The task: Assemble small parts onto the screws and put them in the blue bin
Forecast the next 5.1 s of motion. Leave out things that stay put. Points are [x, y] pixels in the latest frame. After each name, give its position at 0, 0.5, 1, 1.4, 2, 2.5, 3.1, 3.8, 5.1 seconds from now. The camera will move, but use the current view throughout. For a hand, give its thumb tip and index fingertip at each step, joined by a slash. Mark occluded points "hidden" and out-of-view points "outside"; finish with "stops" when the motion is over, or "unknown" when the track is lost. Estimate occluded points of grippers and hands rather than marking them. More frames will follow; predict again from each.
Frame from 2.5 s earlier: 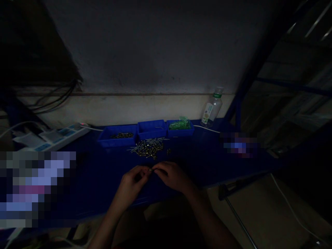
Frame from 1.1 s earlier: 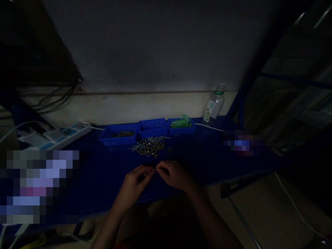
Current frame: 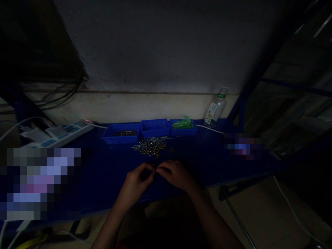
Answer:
small metal screw: [155, 171] [156, 175] [158, 171] [156, 170] [157, 169] [157, 168] [137, 142] hidden hidden
left hand: [153, 174]/[155, 170] [155, 177]/[157, 177] [156, 174]/[160, 173] [155, 173]/[156, 173] [154, 173]/[157, 172] [156, 172]/[157, 172] [134, 142]/[136, 142] [155, 169]/[157, 168] [156, 172]/[159, 171]
right hand: [157, 171]/[156, 173] [157, 175]/[158, 176] [160, 174]/[159, 173] [159, 173]/[158, 170] [158, 173]/[157, 171] [158, 172]/[157, 170] [162, 166]/[160, 163] [171, 154]/[172, 155] [160, 171]/[159, 173]

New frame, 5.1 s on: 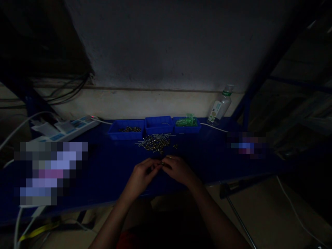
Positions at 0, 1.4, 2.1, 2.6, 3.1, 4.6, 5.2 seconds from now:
small metal screw: [161, 163] [161, 162] [160, 161] [161, 164] [161, 162] [129, 129] hidden
left hand: [160, 167]/[162, 166] [161, 167]/[163, 168] [158, 166]/[160, 166] [161, 167]/[161, 165] [160, 166]/[162, 164] [131, 130]/[128, 126] [153, 161]/[156, 158]
right hand: [164, 166]/[163, 168] [162, 166]/[164, 169] [163, 162]/[160, 163] [164, 165]/[161, 166] [164, 162]/[161, 163] [171, 152]/[170, 147] [162, 153]/[161, 149]

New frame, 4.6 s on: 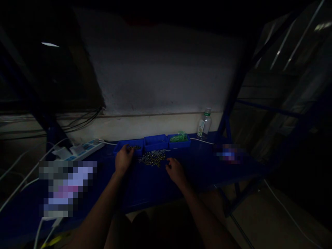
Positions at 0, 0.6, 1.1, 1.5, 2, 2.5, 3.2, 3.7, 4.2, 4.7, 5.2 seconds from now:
left hand: [135, 149]/[132, 145] [153, 173]/[155, 170] [153, 174]/[156, 171] [155, 174]/[157, 171] [155, 173]/[155, 172] [155, 176]/[157, 173] [155, 172]/[157, 173] [156, 173]/[158, 174] [156, 172]/[157, 172] [132, 148]/[131, 146] [154, 171]/[156, 169]
right hand: [168, 165]/[167, 160] [160, 166]/[159, 162] [160, 169]/[158, 167] [158, 172]/[157, 171] [157, 172]/[158, 172] [158, 173]/[158, 173] [158, 172]/[158, 171] [157, 172]/[158, 171] [159, 173]/[158, 171] [172, 161]/[173, 159] [168, 162]/[168, 161]

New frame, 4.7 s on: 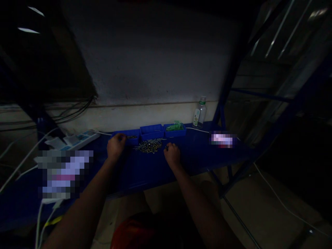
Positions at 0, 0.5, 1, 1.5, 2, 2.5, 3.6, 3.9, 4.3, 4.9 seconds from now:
left hand: [127, 137]/[126, 136] [149, 157]/[152, 156] [152, 159]/[154, 158] [152, 159]/[153, 158] [151, 160]/[150, 159] [153, 160]/[154, 160] [151, 158]/[154, 157] [151, 159]/[154, 159] [151, 158]/[153, 158] [151, 161]/[153, 162]
right hand: [167, 149]/[168, 147] [163, 149]/[163, 149] [154, 158]/[152, 157] stops

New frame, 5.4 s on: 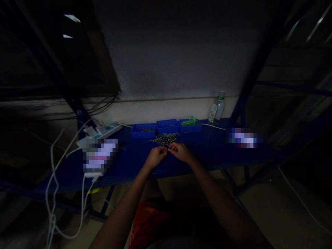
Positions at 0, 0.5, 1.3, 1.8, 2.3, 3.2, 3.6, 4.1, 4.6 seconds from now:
small metal screw: [168, 149] [168, 149] [167, 148] [154, 138] hidden hidden hidden hidden hidden
left hand: [166, 152]/[169, 152] [165, 151]/[168, 151] [166, 152]/[168, 152] [153, 139]/[154, 139] [142, 129]/[141, 129] [167, 150]/[169, 151] stops
right hand: [169, 150]/[169, 149] [170, 151]/[170, 150] [169, 150]/[168, 148] [181, 143]/[182, 140] [184, 143]/[183, 140] [170, 149]/[166, 148] [169, 148]/[168, 147] [169, 151]/[169, 150] [168, 150]/[167, 148]

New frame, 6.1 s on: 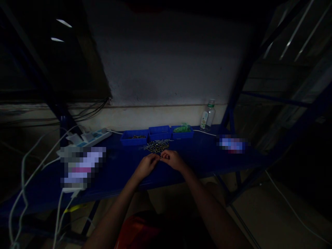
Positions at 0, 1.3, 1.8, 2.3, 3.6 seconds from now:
left hand: [159, 159]/[161, 160] [141, 135]/[141, 135] [153, 150]/[154, 148] [159, 158]/[159, 157] [160, 158]/[161, 159]
right hand: [161, 160]/[161, 157] [168, 152]/[169, 149] [165, 153]/[165, 150] [163, 155]/[163, 153] [161, 159]/[160, 157]

